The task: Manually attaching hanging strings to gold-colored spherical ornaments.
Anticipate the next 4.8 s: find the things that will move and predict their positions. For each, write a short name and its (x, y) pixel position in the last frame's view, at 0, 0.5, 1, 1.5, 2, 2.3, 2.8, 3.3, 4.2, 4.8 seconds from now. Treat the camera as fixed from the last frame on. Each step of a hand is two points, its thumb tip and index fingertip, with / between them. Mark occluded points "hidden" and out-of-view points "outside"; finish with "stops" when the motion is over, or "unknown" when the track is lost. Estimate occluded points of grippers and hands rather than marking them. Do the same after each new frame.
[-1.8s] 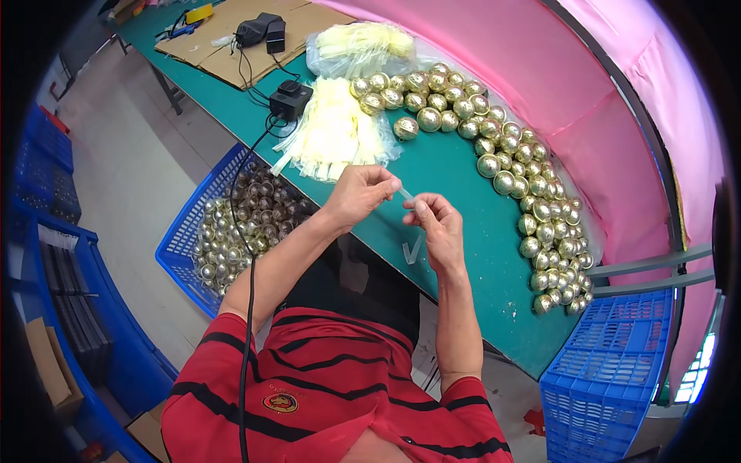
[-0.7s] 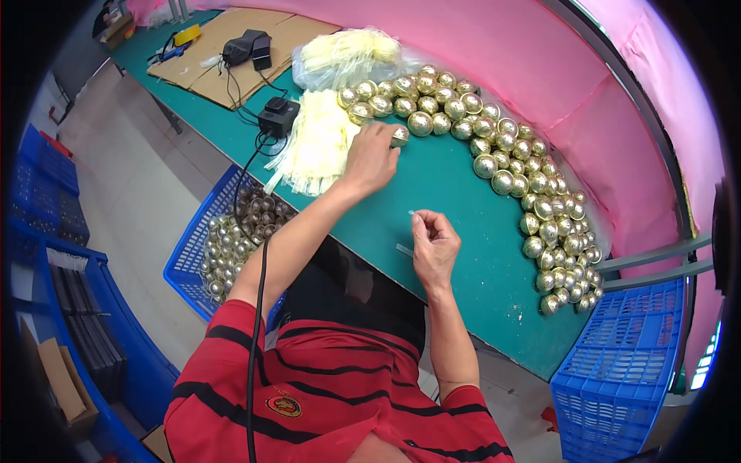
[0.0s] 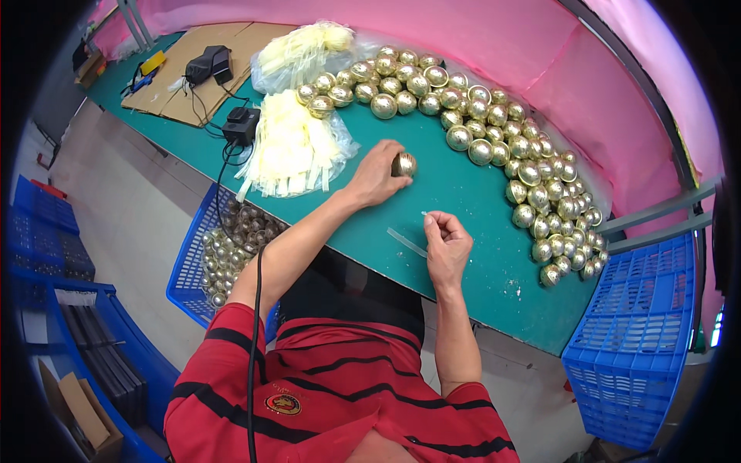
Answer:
gold ball ornament: (403, 166) (398, 224) (400, 231) (404, 234) (404, 237) (403, 237) stops
pale sheer ribbon: (411, 244) (413, 223) (413, 226) (415, 225) (414, 226) (412, 227) (412, 226) (413, 226) (407, 227) (412, 231)
left hand: (414, 176)/(410, 144) (411, 239)/(413, 206) (414, 244)/(414, 213) (415, 233)/(417, 213) (418, 222)/(415, 218) (417, 221)/(413, 217) (411, 219)/(412, 216) (416, 225)/(420, 217) (410, 222)/(410, 215) (414, 234)/(414, 215)
right hand: (438, 215)/(435, 217) (424, 224)/(424, 223) (424, 228)/(425, 224) (428, 228)/(429, 220) (426, 231)/(427, 223) (426, 231)/(426, 223) (427, 230)/(427, 222) (423, 230)/(423, 226) stops

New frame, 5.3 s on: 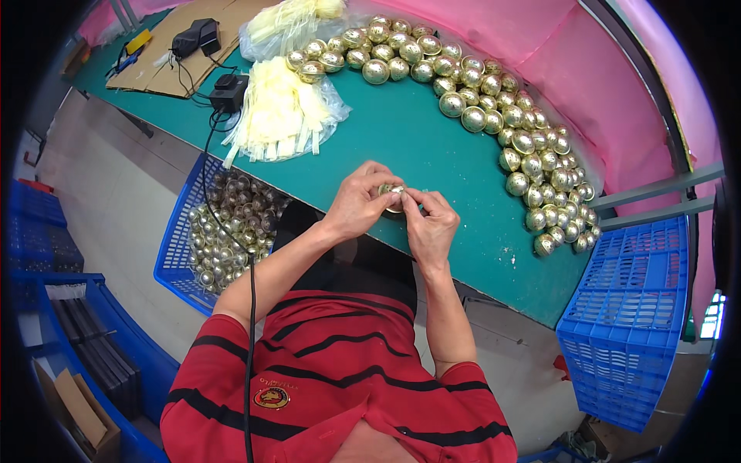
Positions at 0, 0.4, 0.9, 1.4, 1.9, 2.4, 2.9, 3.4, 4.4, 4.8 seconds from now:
gold ball ornament: (393, 198) (390, 199) (384, 194) (376, 192) (376, 200) (375, 204) stops
pale sheer ribbon: (403, 193) (400, 201) (399, 210) (390, 203) (400, 205) (399, 184) (384, 180) (384, 188) (395, 180) (394, 177)
left hand: (406, 195)/(410, 182) (399, 176)/(399, 177) (397, 160)/(402, 162) (392, 161)/(397, 163) (389, 166)/(395, 166) (393, 168)/(398, 168) (390, 165)/(394, 167) (390, 179)/(399, 168) (399, 181)/(398, 156) (402, 181)/(404, 157)
right hand: (416, 194)/(417, 187) (411, 199)/(411, 187) (409, 210)/(405, 192) (401, 216)/(393, 180) (398, 200)/(389, 191) (397, 191)/(389, 203) (398, 189)/(393, 185) (401, 186)/(393, 192) (411, 174)/(415, 165) (410, 171)/(414, 172)

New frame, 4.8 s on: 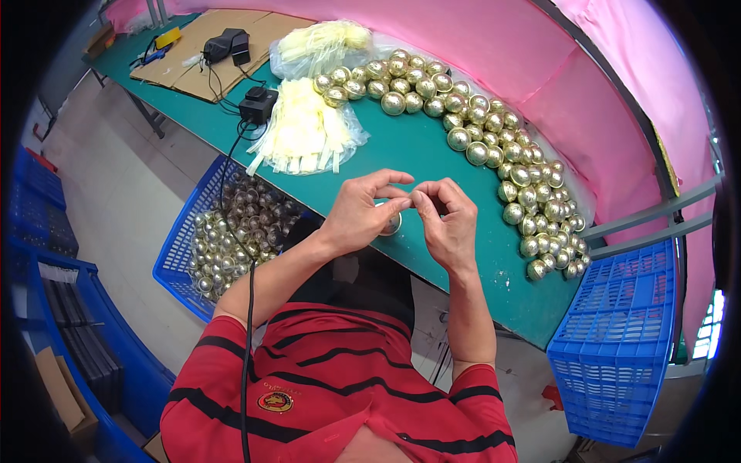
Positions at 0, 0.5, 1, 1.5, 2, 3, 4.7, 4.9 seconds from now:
gold ball ornament: (388, 220) (437, 226) (495, 233) (402, 245) (396, 228) (394, 222) (365, 241) (336, 238)
pale sheer ribbon: (410, 197) (419, 198) (456, 233) (419, 224) (405, 208) (405, 207) (393, 206) (354, 200)
left hand: (417, 201)/(419, 181) (416, 196)/(420, 190) (443, 244)/(451, 238) (423, 220)/(426, 224) (413, 209)/(412, 210) (407, 202)/(416, 204) (392, 210)/(392, 216) (355, 207)/(357, 211)
right hand: (425, 192)/(427, 194) (443, 211)/(436, 212) (453, 235)/(451, 219) (432, 219)/(433, 219) (418, 217)/(415, 213) (415, 208)/(413, 204) (417, 202)/(413, 201) (400, 199)/(396, 202)

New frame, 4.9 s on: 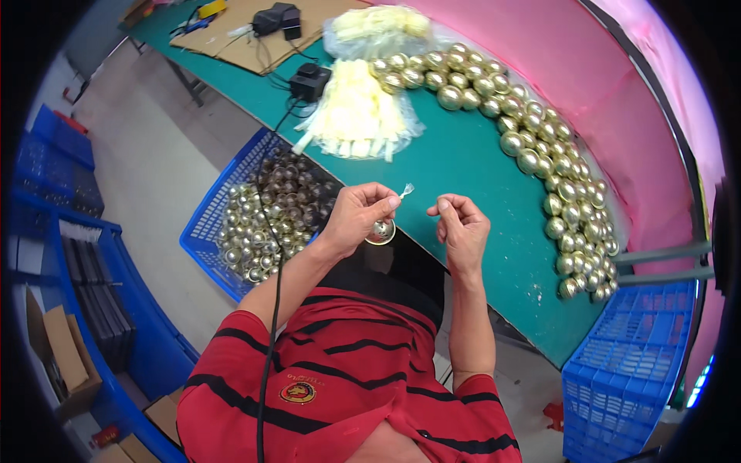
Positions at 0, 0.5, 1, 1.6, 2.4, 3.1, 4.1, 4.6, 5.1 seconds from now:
gold ball ornament: (449, 97) (449, 97) (449, 97) (449, 97) (449, 97) (449, 97) (447, 95) (447, 207) (444, 213)
pale sheer ribbon: hidden hidden (382, 148) (399, 205) (416, 227) (420, 205) (445, 261) stops
left hand: (404, 200)/(405, 204) (293, 189)/(295, 185) (335, 188)/(340, 186) (409, 183)/(413, 193) (423, 218)/(424, 218) (429, 197)/(425, 206) (457, 112)/(463, 88) (457, 218)/(465, 191) (455, 228)/(464, 200)
right hand: (451, 198)/(446, 200) (394, 158)/(400, 154) (391, 143)/(395, 147) (415, 226)/(416, 234) (431, 204)/(428, 202) (435, 208)/(438, 206) (477, 205)/(475, 205) (480, 207)/(478, 207) (470, 216)/(472, 210)

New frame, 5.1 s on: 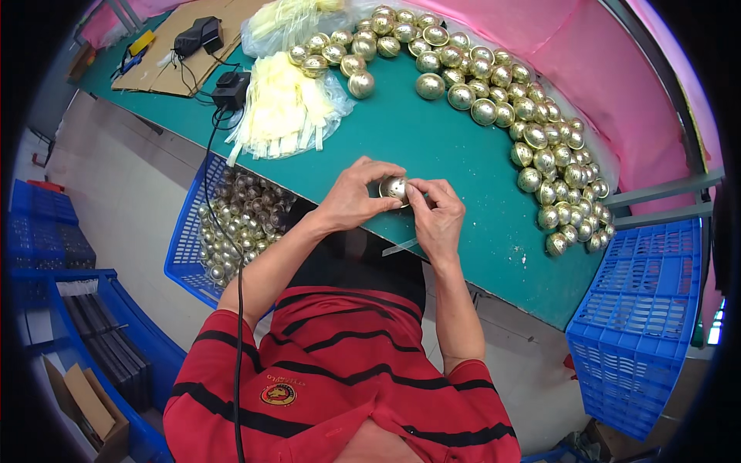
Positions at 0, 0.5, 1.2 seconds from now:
pale sheer ribbon: (403, 245) (406, 247) (416, 217)
left hand: (408, 205)/(412, 173) (403, 185)/(409, 180) (398, 153)/(404, 154)
right hand: (421, 189)/(422, 182) (416, 187)/(415, 177) (425, 213)/(412, 187)

